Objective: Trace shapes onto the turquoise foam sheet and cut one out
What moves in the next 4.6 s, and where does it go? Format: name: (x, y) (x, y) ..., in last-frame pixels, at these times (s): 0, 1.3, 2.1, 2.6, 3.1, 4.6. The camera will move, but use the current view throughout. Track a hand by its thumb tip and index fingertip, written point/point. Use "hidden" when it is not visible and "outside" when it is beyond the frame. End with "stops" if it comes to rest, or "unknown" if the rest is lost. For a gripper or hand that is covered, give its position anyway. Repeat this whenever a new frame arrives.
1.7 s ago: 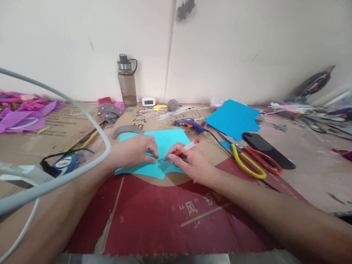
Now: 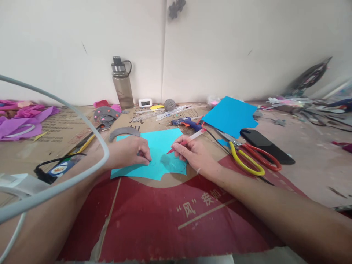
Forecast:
red and clear pen: (187, 141) (192, 145) (182, 155) (191, 147) stops
left hand: (150, 162)/(148, 163) (155, 162)/(155, 162) (157, 167)/(157, 167) (156, 165)/(156, 165) (156, 168)/(157, 170) (158, 169)/(157, 173)
right hand: (173, 145)/(174, 150) (181, 141)/(174, 141) (178, 155)/(169, 150) (180, 144)/(173, 139) (176, 148)/(169, 145) (176, 148)/(169, 148)

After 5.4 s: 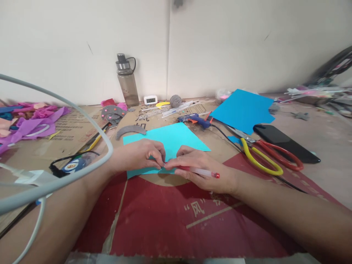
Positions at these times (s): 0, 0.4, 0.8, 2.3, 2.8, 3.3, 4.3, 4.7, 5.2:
red and clear pen: (195, 170) (212, 142) (189, 151) (197, 132) (206, 128) (217, 127) (196, 144) (196, 132) (198, 133)
turquoise foam sheet: (164, 146) (164, 147) (164, 147) (165, 146) (169, 145) (177, 141) (172, 140) stops
left hand: (164, 167)/(164, 171) (163, 167)/(162, 171) (161, 171)/(163, 170) (163, 166)/(163, 161) (161, 165)/(161, 164) (165, 164)/(165, 163) (168, 161)/(167, 165) (168, 162)/(168, 164) (169, 163)/(171, 166)
right hand: (177, 172)/(164, 169) (192, 140)/(180, 134) (181, 150)/(171, 142) (197, 130)/(194, 130) (192, 129)/(194, 125) (204, 129)/(206, 125) (180, 144)/(182, 144) (183, 126)/(182, 129) (185, 130)/(185, 133)

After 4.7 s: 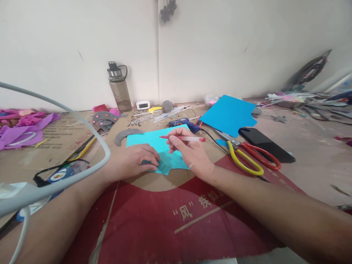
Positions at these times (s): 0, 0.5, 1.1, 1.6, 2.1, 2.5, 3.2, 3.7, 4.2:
left hand: (158, 167)/(159, 169) (159, 169)/(162, 171) (162, 168)/(161, 167) (159, 167)/(160, 171) (157, 167)/(158, 167) (159, 170)/(159, 170) (156, 168)/(159, 170) (154, 169)/(158, 171) (145, 168)/(161, 169)
right hand: (171, 133)/(171, 135) (173, 136)/(174, 139) (173, 137)/(174, 142) (173, 139)/(175, 146) (172, 140)/(174, 150) (171, 140)/(174, 151) (170, 141)/(173, 152) (169, 143)/(171, 153) (168, 145)/(170, 154)

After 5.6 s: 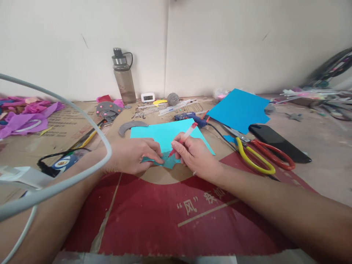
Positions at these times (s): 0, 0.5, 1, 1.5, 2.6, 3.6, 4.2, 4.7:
red and clear pen: (183, 139) (182, 141) (181, 142) (180, 142) (180, 144) (178, 146) (182, 142) (179, 143)
right hand: (171, 142)/(174, 150) (170, 144)/(174, 153) (170, 145)/(174, 153) (169, 146)/(172, 154) (168, 148)/(171, 156) (165, 153)/(170, 161) (169, 146)/(172, 154) (167, 147)/(171, 155)

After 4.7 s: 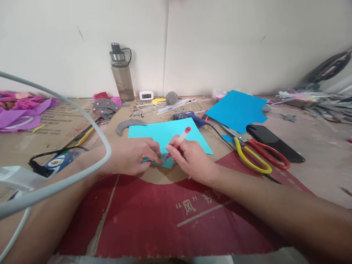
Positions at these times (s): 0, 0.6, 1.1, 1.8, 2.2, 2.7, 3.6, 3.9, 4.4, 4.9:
right hand: (166, 147)/(170, 154) (168, 145)/(171, 151) (167, 143)/(170, 151) (165, 143)/(169, 150) (164, 144)/(168, 151) (169, 137)/(172, 145) (167, 141)/(170, 148) stops

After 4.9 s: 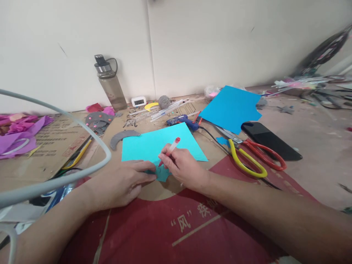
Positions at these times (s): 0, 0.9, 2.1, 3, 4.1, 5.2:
red and clear pen: (169, 152) (169, 155) (166, 154) (164, 153) (175, 167) (174, 171)
left hand: (139, 183)/(159, 182) (140, 183)/(158, 185) (139, 180)/(158, 182) (140, 180)/(158, 183) (137, 182)/(152, 186) (155, 169)/(151, 165)
right hand: (160, 155)/(163, 163) (158, 159)/(161, 165) (155, 159)/(158, 164) (153, 159)/(155, 163) (162, 170)/(158, 171) (162, 174)/(159, 176)

